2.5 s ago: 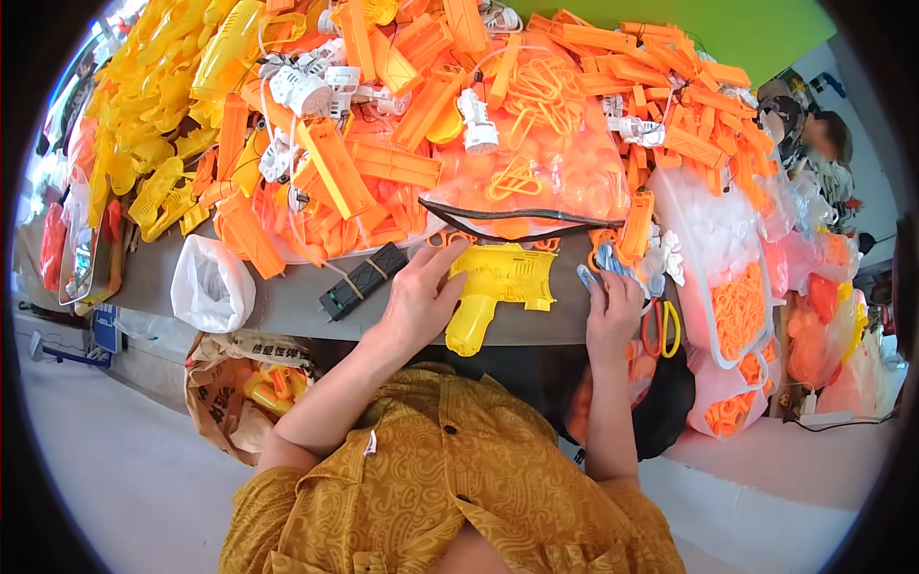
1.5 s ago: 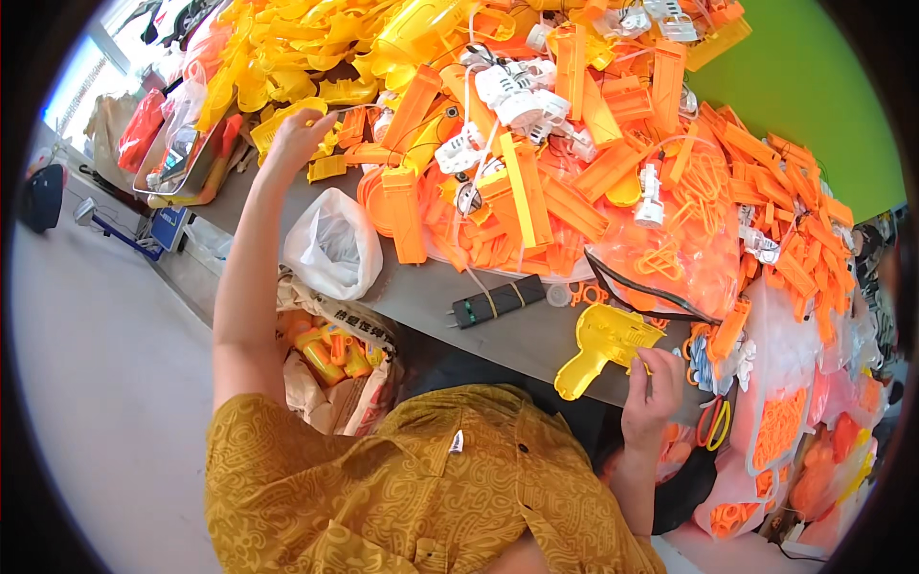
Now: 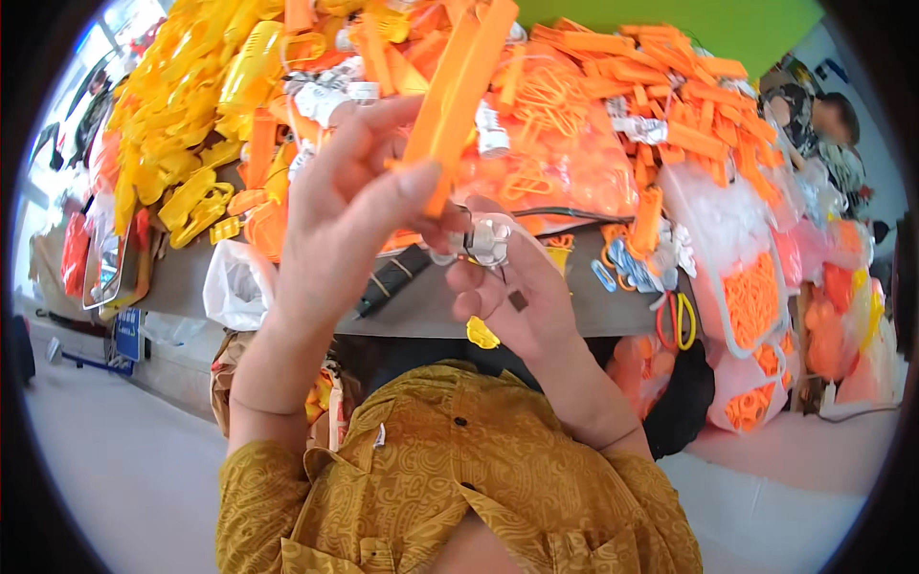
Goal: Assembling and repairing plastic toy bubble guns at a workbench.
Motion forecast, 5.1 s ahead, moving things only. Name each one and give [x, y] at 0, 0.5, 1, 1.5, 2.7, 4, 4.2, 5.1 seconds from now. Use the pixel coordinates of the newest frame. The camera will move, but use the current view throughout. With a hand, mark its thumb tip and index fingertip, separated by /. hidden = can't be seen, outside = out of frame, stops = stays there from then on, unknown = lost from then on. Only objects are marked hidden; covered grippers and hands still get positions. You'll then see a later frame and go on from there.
white bubble motor with tube: [485, 240] [613, 273] [575, 289] [552, 190] outside [538, 13] [578, 32] [572, 253]
orange battery compartment: [455, 98] [465, 363] [583, 343] [530, 323] [498, 120] [547, 95] [547, 112] [581, 226]
left hand: [418, 163]/[418, 107] [445, 421]/[494, 303] [551, 335]/[570, 250] [546, 244]/[558, 208] [404, 28]/[442, 22] [531, 39]/[535, 36] [565, 49]/[570, 41] [547, 262]/[532, 237]
right hand: [532, 228]/[475, 201] [626, 332]/[630, 227] [589, 353]/[572, 233] [584, 227]/[550, 207] [540, 58]/[535, 54] [577, 88]/[551, 86] [573, 106]/[563, 107] [543, 276]/[545, 275]

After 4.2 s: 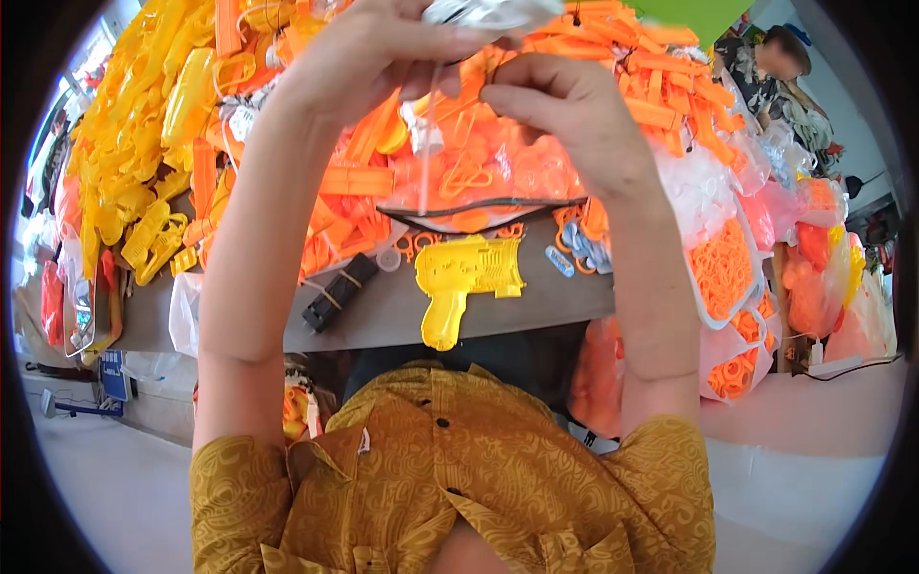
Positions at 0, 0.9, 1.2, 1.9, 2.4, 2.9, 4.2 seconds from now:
white bubble motor with tube: [488, 11] [518, 241] [491, 239] [476, 236] [498, 242] [502, 251] hidden
orange battery compartment: [462, 100] [521, 213] [533, 238] [533, 238] [533, 238] [533, 238] [385, 252]
left hand: [470, 32]/[483, 22] [492, 253]/[474, 230] [484, 264]/[457, 250] [479, 263]/[456, 246] [489, 265]/[468, 249] [491, 273]/[470, 256] [505, 306]/[504, 278]
right hand: [491, 90]/[484, 92] [494, 267]/[496, 265] [489, 269]/[495, 274] [486, 273]/[494, 282] [488, 272]/[496, 260] [496, 298]/[491, 278] [438, 293]/[412, 264]

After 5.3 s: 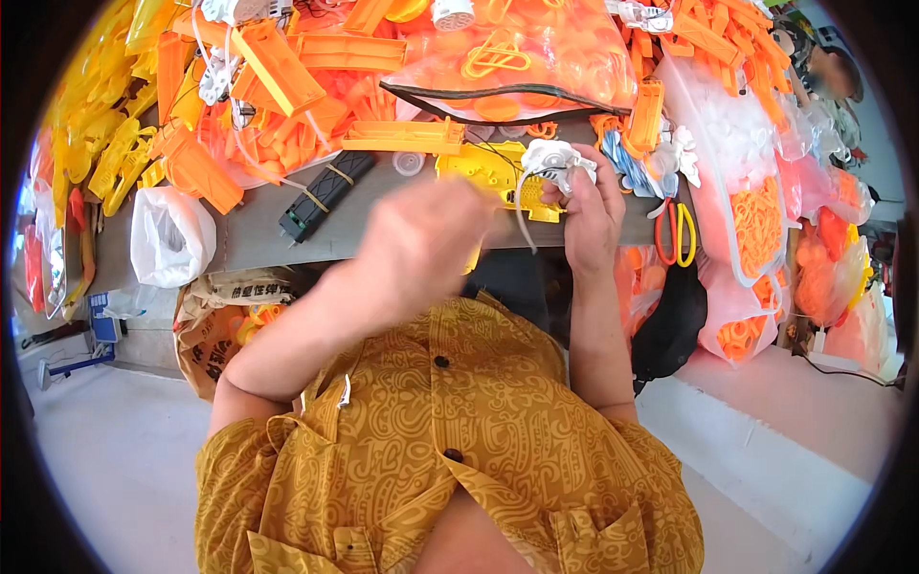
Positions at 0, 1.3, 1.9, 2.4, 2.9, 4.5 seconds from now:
white bubble motor with tube: [557, 164] [539, 160] stops
orange battery compartment: [404, 136] [450, 193] [441, 194] [440, 215] [459, 206] [456, 198]
left hand: [488, 234]/[494, 212] [471, 181]/[476, 141] [463, 178]/[453, 135] [481, 173]/[475, 145] [493, 171]/[487, 141] [457, 159]/[465, 131]
right hand: [579, 172]/[571, 148] [553, 173]/[559, 149] stops

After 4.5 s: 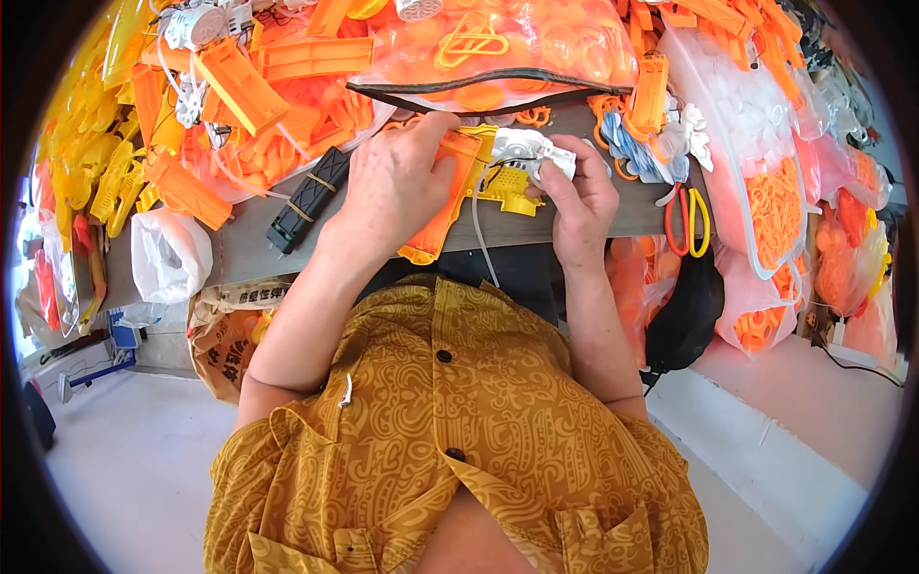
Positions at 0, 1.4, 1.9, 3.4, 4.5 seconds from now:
white bubble motor with tube: [531, 152] [522, 159] [509, 160] [496, 146] [498, 165]
orange battery compartment: [442, 198] [434, 213] [422, 214] hidden [416, 249]
left hand: [442, 155]/[449, 124] [434, 170]/[430, 145] [427, 172]/[417, 150] [474, 179]/[469, 170] [457, 168]/[490, 122]
right hand: [548, 164]/[551, 138] [537, 170]/[543, 140] [524, 172]/[532, 144] [494, 152]/[489, 129] [511, 235]/[529, 151]

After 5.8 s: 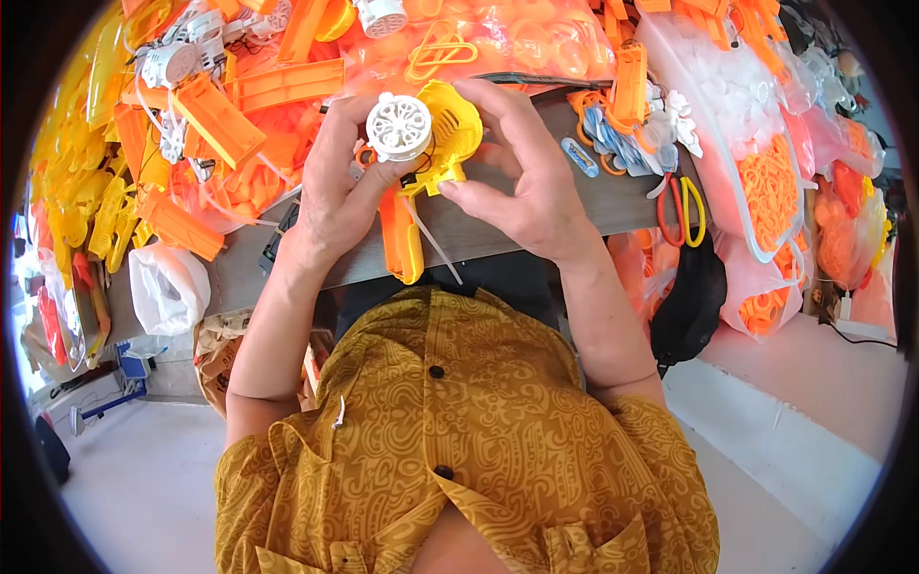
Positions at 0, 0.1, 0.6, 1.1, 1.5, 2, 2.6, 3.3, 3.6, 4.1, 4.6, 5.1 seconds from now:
yellow toy gun shell half: [447, 141] [447, 143] [445, 139] [443, 141] [441, 143] [443, 156] [443, 184] [442, 187] [445, 183] [431, 180] stops
white bubble motor with tube: [399, 129] [403, 132] [419, 113] [423, 115] [424, 116] [439, 119] [473, 159] [467, 159] [464, 157] [475, 152] stops
orange battery compartment: [398, 230] [395, 230] [391, 221] [390, 222] [387, 224] [393, 234] [404, 224] [414, 239] [416, 240] [413, 221] [419, 218] [415, 203]
left hand: [405, 156]/[392, 107] [403, 156]/[392, 104] [403, 149]/[407, 99] [402, 157]/[409, 102] [404, 157]/[413, 93] [416, 161]/[423, 94] [412, 203]/[396, 140] [443, 193]/[423, 147] [444, 190]/[420, 149] [408, 190]/[405, 154] [417, 201]/[422, 159] [433, 309]/[431, 285]
right hand: [451, 186]/[457, 86] [453, 187]/[458, 85] [453, 172]/[460, 77] [449, 169]/[457, 76] [445, 176]/[456, 78] [443, 183]/[457, 86] [504, 205]/[525, 137] [491, 196]/[495, 148] [490, 195]/[493, 147] [466, 272]/[480, 254] [487, 283]/[496, 284] [597, 221]/[605, 216]

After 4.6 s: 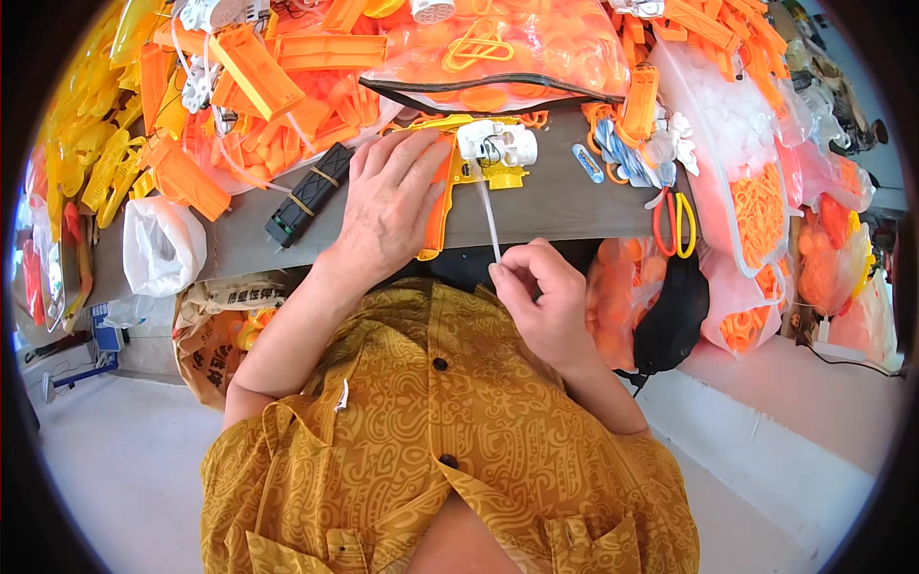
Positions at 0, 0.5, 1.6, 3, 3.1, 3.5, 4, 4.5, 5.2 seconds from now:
red and yellow handled scissors: [673, 215] [673, 215] [673, 215] [603, 335] [566, 345] [521, 344] [520, 345] [579, 325] [681, 209]
left hand: [434, 185]/[446, 145] [441, 290]/[445, 265] [484, 268]/[503, 269] [479, 295]/[493, 266] [480, 296]/[494, 267] [485, 297]/[501, 281] [486, 297]/[502, 285] [478, 309]/[486, 289] [239, 267]/[236, 258]
right hand: [493, 272]/[502, 273] [598, 226]/[606, 221] [486, 299]/[499, 285] [591, 339]/[612, 294] [553, 363]/[570, 301] [502, 377]/[512, 328] [500, 370]/[509, 326] [564, 329]/[578, 294] [683, 199]/[690, 178]

